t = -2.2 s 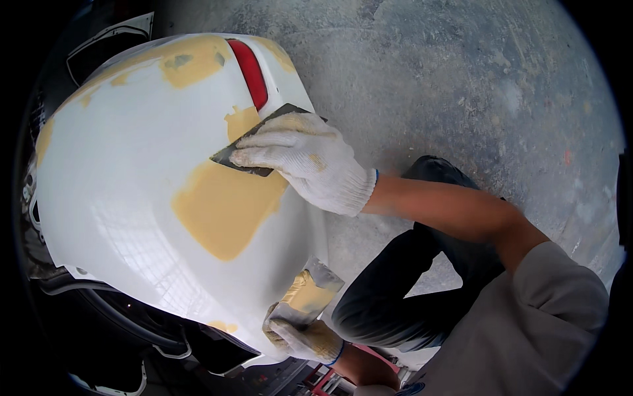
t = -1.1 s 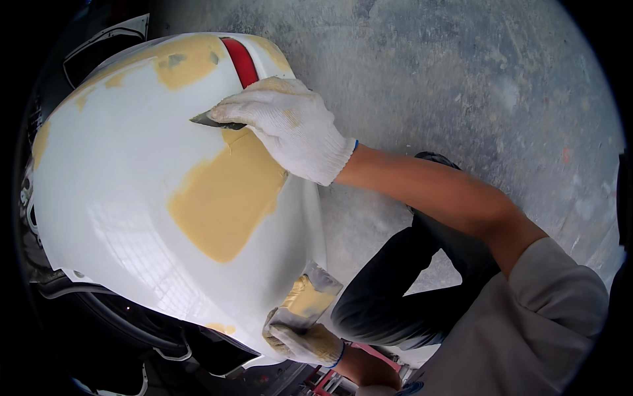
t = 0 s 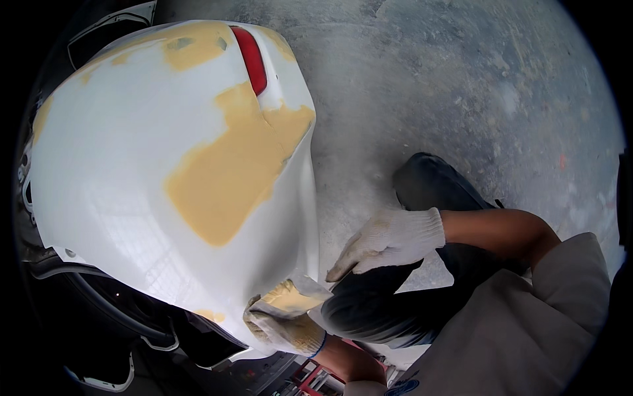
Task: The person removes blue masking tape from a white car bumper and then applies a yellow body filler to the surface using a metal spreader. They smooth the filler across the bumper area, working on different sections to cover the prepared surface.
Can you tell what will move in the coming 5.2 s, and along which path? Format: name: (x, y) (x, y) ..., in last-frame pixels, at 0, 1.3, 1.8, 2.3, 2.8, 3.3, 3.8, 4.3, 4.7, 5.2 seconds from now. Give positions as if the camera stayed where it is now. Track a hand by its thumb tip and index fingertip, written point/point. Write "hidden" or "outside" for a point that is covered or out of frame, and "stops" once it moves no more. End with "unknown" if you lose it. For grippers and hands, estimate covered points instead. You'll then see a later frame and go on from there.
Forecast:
wide dark metal spreader: (338, 280) (328, 193) (313, 118) (291, 139) (302, 151) (339, 178) (375, 231) (327, 109) (352, 188) (336, 159)
narrow metal putty knife with yellow filler: (290, 298) (296, 307) (307, 303) (309, 304) (310, 302) (314, 297) (298, 302) (317, 308) (309, 263) (294, 265)
left hand: (260, 309)/(256, 302) (265, 329)/(268, 315) (271, 329)/(278, 316) (272, 333)/(279, 314) (267, 334)/(278, 311) (272, 316)/(283, 301) (273, 293)/(279, 281) (300, 307)/(283, 302) (299, 298)/(271, 287) (285, 298)/(262, 295)
right hand: (356, 262)/(336, 257) (351, 194)/(335, 185) (318, 96)/(313, 103) (290, 112)/(289, 117) (301, 130)/(301, 130) (336, 155)/(331, 165) (364, 217)/(358, 214) (335, 120)/(318, 110) (370, 203)/(350, 195) (349, 187)/(330, 181)

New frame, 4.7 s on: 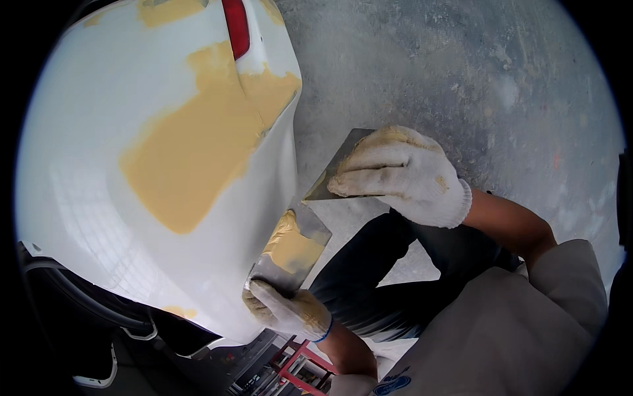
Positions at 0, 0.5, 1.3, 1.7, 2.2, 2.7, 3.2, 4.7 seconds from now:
wide dark metal spreader: (344, 168) (325, 134) (311, 148) (311, 110) (294, 111) (343, 229) (279, 101) (287, 154)
narrow metal putty knife with yellow filler: (290, 250) (273, 252) (304, 266) (283, 263) (296, 271) (287, 261) (289, 274) (293, 279)
left hand: (279, 290)/(248, 277) (264, 290)/(239, 286) (269, 282)/(262, 275) (264, 276)/(246, 283) (279, 280)/(252, 283) (263, 281)/(252, 282) (264, 291)/(248, 290) (273, 292)/(254, 292)
right hand: (364, 188)/(342, 176) (339, 168)/(318, 159) (330, 161)/(311, 149) (331, 125)/(311, 113) (294, 149)/(277, 138) (353, 206)/(334, 200) (293, 119)/(283, 94) (300, 180)/(281, 175)

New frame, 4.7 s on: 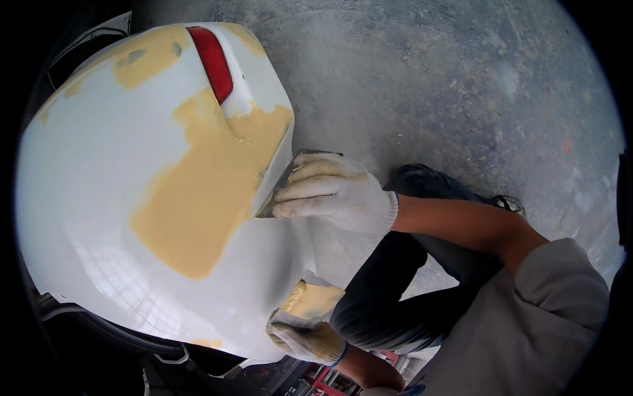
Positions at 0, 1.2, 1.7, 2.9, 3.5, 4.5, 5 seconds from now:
wide dark metal spreader: (287, 188) (275, 156) (360, 297) (302, 235) (202, 62) (363, 180) (365, 235)
narrow metal putty knife with yellow filler: (310, 302) (312, 308) (323, 319) (330, 298) (321, 309) (325, 256) (357, 179)
left hand: (291, 316)/(273, 317) (298, 318)/(273, 323) (289, 315)/(288, 297) (275, 330)/(289, 305) (301, 321)/(289, 319) (307, 296)/(276, 288) (339, 271)/(328, 265)
right hand: (303, 212)/(283, 211) (266, 123)/(275, 133) (324, 266)/(317, 250) (320, 209)/(297, 196) (241, 58)/(210, 58) (374, 170)/(366, 159) (364, 217)/(365, 204)

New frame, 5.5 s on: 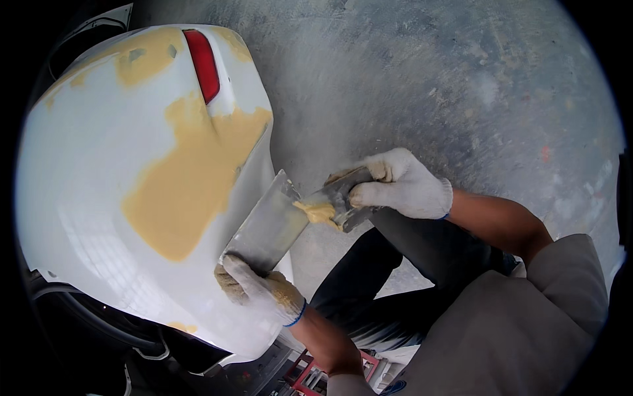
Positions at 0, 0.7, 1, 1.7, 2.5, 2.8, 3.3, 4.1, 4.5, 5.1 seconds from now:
wide dark metal spreader: (338, 201) (330, 200) (345, 154) (282, 118) (288, 121) (316, 217) (276, 96) (296, 129) (278, 149) (270, 162)
narrow metal putty knife with yellow filler: (269, 226) (315, 228) (308, 227) (296, 263) (304, 258) (314, 254) (305, 249) (307, 253) (295, 276) (291, 288)
left hand: (233, 258)/(243, 252) (258, 242)/(265, 231) (263, 250)/(267, 238) (276, 288)/(257, 284) (276, 280)/(269, 277) (266, 267)/(276, 262) (263, 271)/(270, 265) (264, 276)/(271, 268) (257, 300)/(261, 293) (253, 309)/(259, 301)
right hand: (355, 195)/(336, 183) (357, 198)/(334, 188) (356, 191)/(333, 185) (282, 144)/(268, 139) (293, 144)/(280, 138) (334, 213)/(312, 205) (279, 123)/(264, 118) (294, 153)/(284, 144) (272, 185)/(260, 179) (262, 200)/(250, 194)

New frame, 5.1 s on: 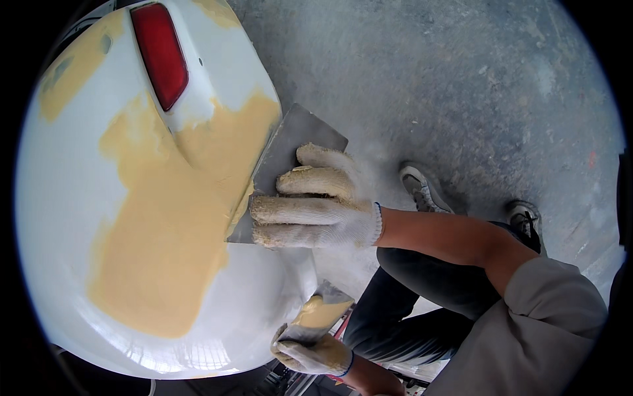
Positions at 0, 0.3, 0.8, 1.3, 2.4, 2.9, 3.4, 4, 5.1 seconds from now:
wide dark metal spreader: (284, 176) (293, 159) (294, 148) (303, 168) (305, 117) (305, 126) (317, 95) (331, 108) hidden
right hand: (277, 231)/(261, 233) (284, 217)/(266, 219) (287, 203)/(273, 203) (293, 221)/(277, 219) (301, 157)/(285, 145) (301, 166)/(288, 151) (312, 134)/(298, 120) (333, 130)/(315, 116) unknown

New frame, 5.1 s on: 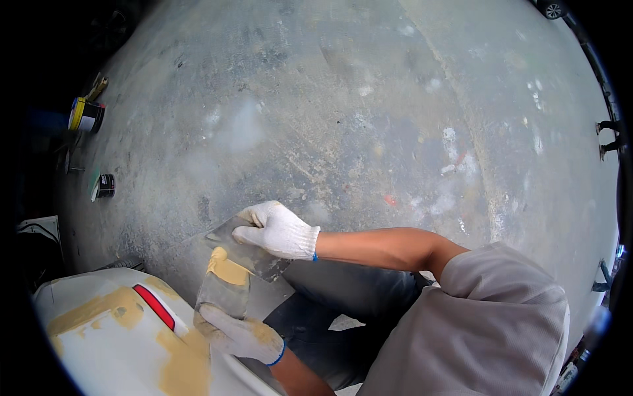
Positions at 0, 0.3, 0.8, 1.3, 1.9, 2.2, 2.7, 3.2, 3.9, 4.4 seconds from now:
wide dark metal spreader: (249, 247) (213, 243) (185, 254) (159, 254) (141, 305) (123, 302) (136, 313) (149, 312) (109, 303) (123, 292)
narrow metal putty knife with yellow filler: (225, 285) (188, 264) (210, 291) (191, 310) (243, 371) (266, 374) (248, 368) (243, 363) (204, 367) (207, 351)
left hand: (213, 307)/(198, 304) (186, 282)/(180, 275) (184, 312)/(192, 309) (178, 340)/(183, 335) outside outside (238, 395)/(248, 389) outside/(241, 388) outside (219, 385)/(218, 378)
right hand: (236, 235)/(239, 235) (204, 221)/(208, 226) (184, 241)/(181, 238) (181, 262)/(162, 265) (151, 297)/(145, 301) (137, 316)/(125, 319) (147, 329)/(135, 332) (163, 327)/(154, 333) (122, 305)/(112, 316) (134, 293)/(126, 302)

